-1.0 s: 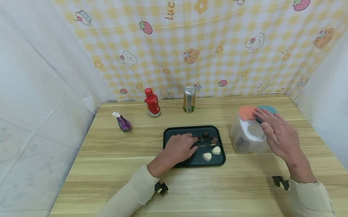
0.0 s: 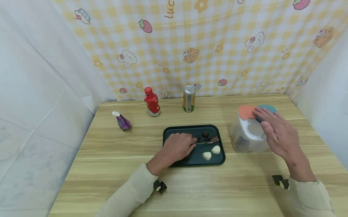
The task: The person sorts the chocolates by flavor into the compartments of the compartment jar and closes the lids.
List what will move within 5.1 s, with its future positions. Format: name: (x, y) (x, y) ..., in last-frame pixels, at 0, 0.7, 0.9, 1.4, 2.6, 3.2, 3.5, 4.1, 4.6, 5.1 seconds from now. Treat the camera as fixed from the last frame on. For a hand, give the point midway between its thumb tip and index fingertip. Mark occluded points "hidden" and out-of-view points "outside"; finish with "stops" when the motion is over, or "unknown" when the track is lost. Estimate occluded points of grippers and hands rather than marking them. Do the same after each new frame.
metal tongs: (199, 141) (199, 141) (202, 137) (213, 131) (233, 129) (232, 130) (231, 131) (206, 135) (180, 146) (169, 150)
square brown chocolate: (214, 139) (216, 139) (219, 134) (233, 127) (253, 127) hidden hidden hidden hidden hidden
left hand: (194, 144) (194, 143) (196, 140) (206, 135) (224, 132) (223, 132) (223, 133) (201, 137) (176, 149) (165, 153)

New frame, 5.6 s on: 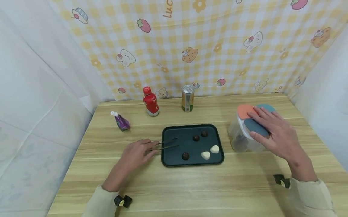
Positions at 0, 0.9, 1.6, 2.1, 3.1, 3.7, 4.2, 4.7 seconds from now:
metal tongs: (160, 145) (160, 146) (152, 147) stops
left hand: (156, 149) (157, 146) (226, 135) unknown
right hand: (249, 124) (249, 123) (248, 125) (248, 125) (250, 125) (253, 124) (252, 124) (262, 112)

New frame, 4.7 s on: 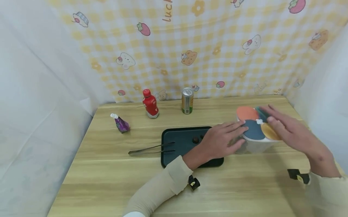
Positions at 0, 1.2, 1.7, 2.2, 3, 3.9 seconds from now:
left hand: (245, 135) (249, 126) (250, 123) (251, 130) (251, 133) (254, 124)
right hand: (261, 114) (267, 127) (264, 134) (259, 130) (261, 132) (267, 124)

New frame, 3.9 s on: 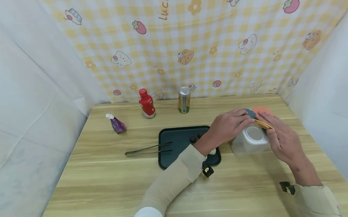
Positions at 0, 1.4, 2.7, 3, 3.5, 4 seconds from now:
metal tongs: (149, 149) (149, 149) (153, 148) (154, 148) (154, 148) (161, 155)
left hand: (251, 123) (206, 129) (147, 153) (147, 153) (146, 154) (155, 159)

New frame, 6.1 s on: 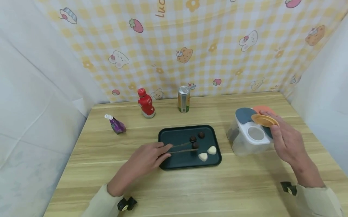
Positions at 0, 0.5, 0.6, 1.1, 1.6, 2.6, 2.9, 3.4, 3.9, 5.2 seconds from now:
metal tongs: (176, 149) (213, 137) (218, 135) (233, 131) (233, 131) (212, 135) (195, 138) (178, 138) stops
round dark chocolate: (195, 146) (235, 135) (240, 133) (255, 130) (255, 130) hidden hidden hidden hidden hidden
left hand: (170, 153) (205, 140) (210, 138) (223, 133) (224, 133) (204, 138) (187, 141) (172, 141) stops

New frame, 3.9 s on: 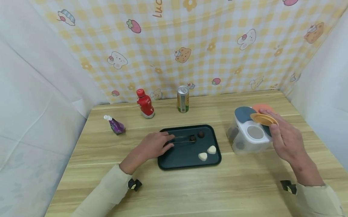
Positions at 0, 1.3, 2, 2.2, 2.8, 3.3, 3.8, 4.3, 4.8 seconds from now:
metal tongs: (177, 140) (177, 140) (177, 139) (181, 135) (214, 133) (232, 133) (232, 132) (232, 133) (222, 134)
round dark chocolate: (192, 139) (192, 138) (192, 136) (196, 131) (234, 129) (253, 130) (254, 130) hidden hidden
left hand: (171, 143) (171, 143) (172, 142) (175, 139) (206, 136) (223, 136) (224, 135) (224, 135) (214, 136)

